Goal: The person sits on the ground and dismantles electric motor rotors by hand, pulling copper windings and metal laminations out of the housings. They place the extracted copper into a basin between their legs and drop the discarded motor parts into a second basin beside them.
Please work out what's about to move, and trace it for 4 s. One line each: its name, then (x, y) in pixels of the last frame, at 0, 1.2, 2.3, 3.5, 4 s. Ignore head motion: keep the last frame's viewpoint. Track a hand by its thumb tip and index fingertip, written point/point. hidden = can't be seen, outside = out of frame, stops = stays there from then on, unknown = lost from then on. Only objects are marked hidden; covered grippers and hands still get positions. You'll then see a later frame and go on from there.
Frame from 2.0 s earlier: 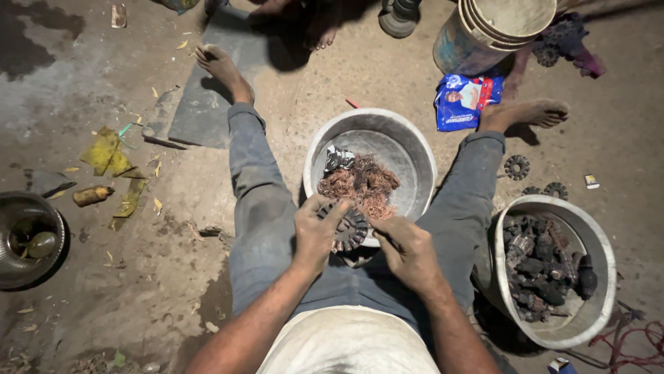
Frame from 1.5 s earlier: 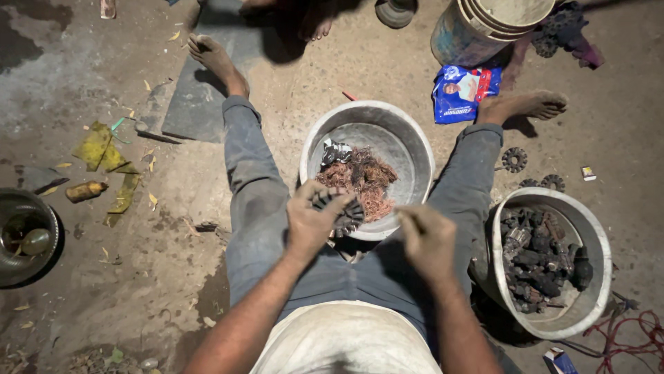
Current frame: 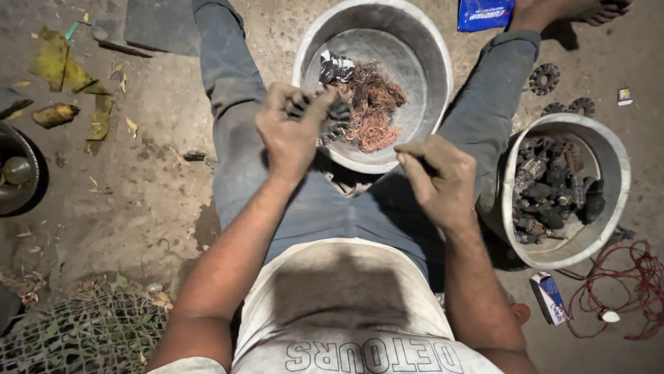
round toothed motor core: (320, 115) (346, 133) (344, 128) (333, 126) (318, 118)
thin copper wire strand: (392, 152) (379, 139) (382, 136) (384, 122) (357, 126)
left hand: (329, 94)/(307, 103) (353, 112)/(336, 121) (343, 102)/(336, 109) (319, 89)/(323, 94) (303, 89)/(304, 94)
right hand: (408, 154)/(406, 149) (388, 145)/(386, 139) (389, 141)/(390, 113) (390, 126)/(387, 119) (363, 138)/(367, 110)

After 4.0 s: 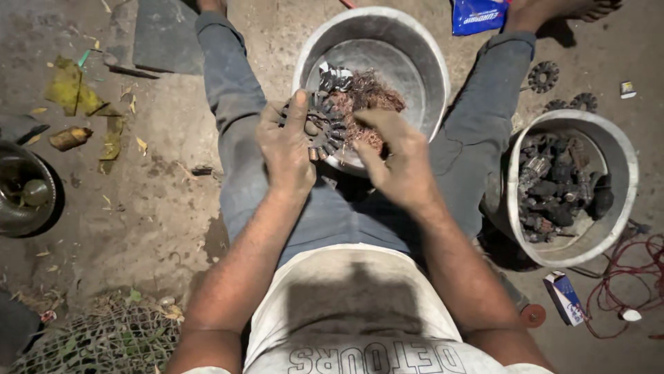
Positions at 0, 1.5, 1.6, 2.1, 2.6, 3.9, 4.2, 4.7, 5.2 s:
round toothed motor core: (315, 127) (321, 130) (323, 129) (323, 130) (316, 123) (312, 123) (324, 131) (322, 130) (328, 133)
thin copper wire strand: (353, 132) (398, 115) (393, 114) (355, 129) (371, 129) (377, 138) (381, 126) (358, 137) (367, 135)
left hand: (299, 99)/(301, 104) (321, 107)/(310, 116) (323, 99)/(312, 110) (314, 100)/(307, 113) (307, 96)/(298, 108) (310, 98)/(299, 111) (325, 107)/(310, 115) (318, 101)/(310, 116) (328, 108)/(316, 120)
right hand: (359, 143)/(361, 116) (401, 112)/(406, 111) (396, 115)/(402, 100) (361, 132)/(357, 121) (369, 126)/(375, 129) (380, 138)/(384, 139) (383, 122)/(384, 120) (362, 139)/(363, 132) (372, 131)/(373, 131)

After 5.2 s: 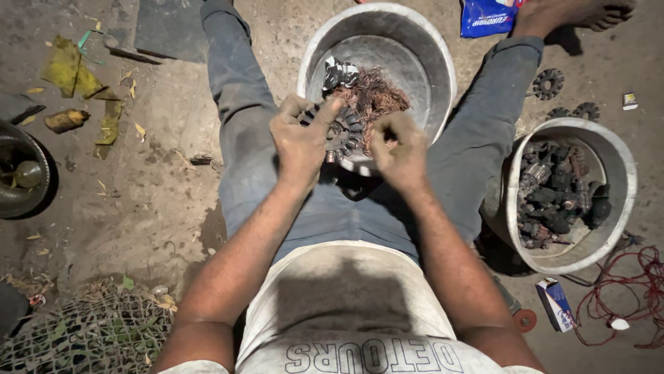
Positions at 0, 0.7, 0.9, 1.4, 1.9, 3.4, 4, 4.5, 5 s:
round toothed motor core: (333, 129) (320, 120) (325, 128) (326, 124) (325, 128) (323, 122) (327, 119) (336, 139) (331, 123)
thin copper wire strand: (371, 133) (363, 133) (378, 124) (355, 135) (370, 138) (377, 128) (355, 138) (374, 142) (372, 136)
left hand: (335, 103)/(322, 114) (323, 101)/(304, 110) (325, 100)/(314, 111) (327, 92)/(312, 107) (323, 96)/(311, 112) (313, 91)/(309, 100) (300, 88)/(316, 91) (336, 117)/(336, 115) (298, 93)/(321, 100)
right hand: (376, 128)/(378, 129) (369, 136)/(370, 131) (380, 125)/(383, 125) (355, 142)/(356, 120) (374, 138)/(370, 134) (378, 129)/(373, 130) (366, 139)/(362, 128) (377, 143)/(378, 139) (379, 136)/(376, 125)

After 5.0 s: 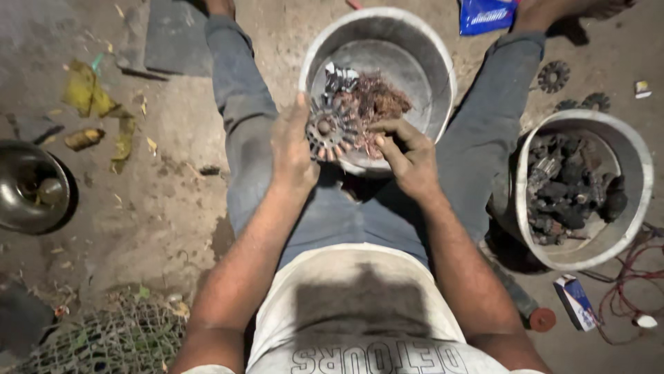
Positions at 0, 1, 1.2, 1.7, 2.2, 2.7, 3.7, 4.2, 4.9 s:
round toothed motor core: (330, 129) (340, 135) (343, 137) (346, 135) (350, 140) (347, 137) (347, 134) (350, 132) (347, 124)
thin copper wire strand: (371, 139) (371, 131) (377, 128) (378, 134) (383, 134) (386, 127) (370, 118) hidden hidden
left hand: (297, 102)/(319, 107) (336, 112)/(325, 126) (337, 114)/(328, 129) (329, 104)/(327, 125) (354, 120)/(345, 116) (356, 124)/(349, 105) (349, 123)/(349, 104) (350, 118)/(349, 100) (328, 101)/(338, 99)
right hand: (379, 139)/(375, 128) (374, 131)/(377, 127) (379, 129)/(379, 130) (380, 135)/(381, 136) (388, 136)/(385, 130) (392, 123)/(398, 118) (370, 142)/(377, 99) (366, 161)/(382, 112) (343, 150)/(363, 101)

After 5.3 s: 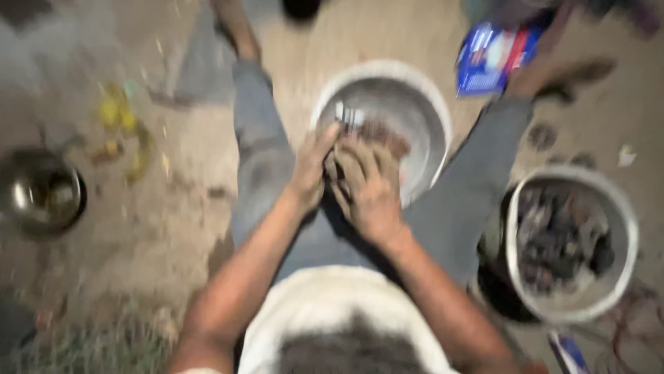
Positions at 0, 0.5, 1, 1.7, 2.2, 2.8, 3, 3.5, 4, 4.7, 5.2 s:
round toothed motor core: (334, 164) (328, 151) (331, 150) (338, 168) (341, 166) (343, 137) (342, 140) (346, 159) (353, 158) (363, 172) (347, 163)
thin copper wire strand: hidden (341, 195) (352, 209) (385, 174) (364, 180) (379, 186) (389, 185) (385, 175) (386, 165) (403, 161) (397, 186)
left hand: (333, 132)/(347, 134) (302, 137)/(330, 103) (313, 141)/(334, 107) (327, 126)/(340, 131) (321, 125)/(332, 127) (366, 135)/(342, 112) (366, 130)/(345, 112) (356, 133)/(353, 132) (355, 133)/(350, 134) (362, 155)/(356, 148) (354, 147)/(328, 152)
right hand: (337, 187)/(339, 153) (357, 205)/(353, 201) (370, 232)/(368, 228) (388, 173)/(397, 157) (365, 186)/(374, 176) (380, 189)/(387, 210) (385, 189)/(386, 197) (383, 179)/(406, 153) (384, 166)/(394, 162) (402, 161)/(418, 186) (400, 183)/(408, 179)

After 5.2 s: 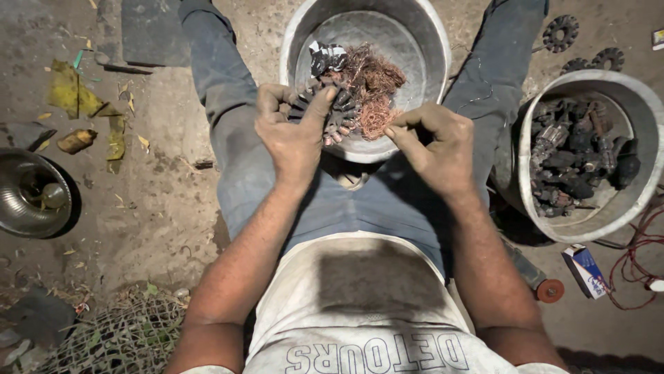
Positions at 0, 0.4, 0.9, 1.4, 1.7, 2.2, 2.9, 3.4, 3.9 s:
round toothed motor core: (324, 112) (327, 115) (330, 132) (320, 110) (317, 113) (316, 108) (298, 107) (238, 65) (220, 72)
thin copper wire strand: (386, 130) (358, 130) (383, 123) (391, 134) (381, 121) (376, 121) (424, 85) (446, 74) (475, 66)
left hand: (329, 91)/(299, 102) (339, 94)/(303, 104) (346, 111)/(313, 105) (314, 83)/(294, 90) (322, 86)/(296, 96) (313, 80)/(293, 84) (304, 76)/(285, 84) (243, 41)/(224, 53) (230, 46)/(196, 53)
right hand: (389, 126)/(398, 119) (362, 133)/(363, 122) (383, 126)/(384, 122) (400, 129)/(402, 124) (384, 132)/(385, 116) (384, 118)/(384, 111) (428, 84)/(429, 79) (452, 74)/(451, 70) (480, 67)/(483, 60)

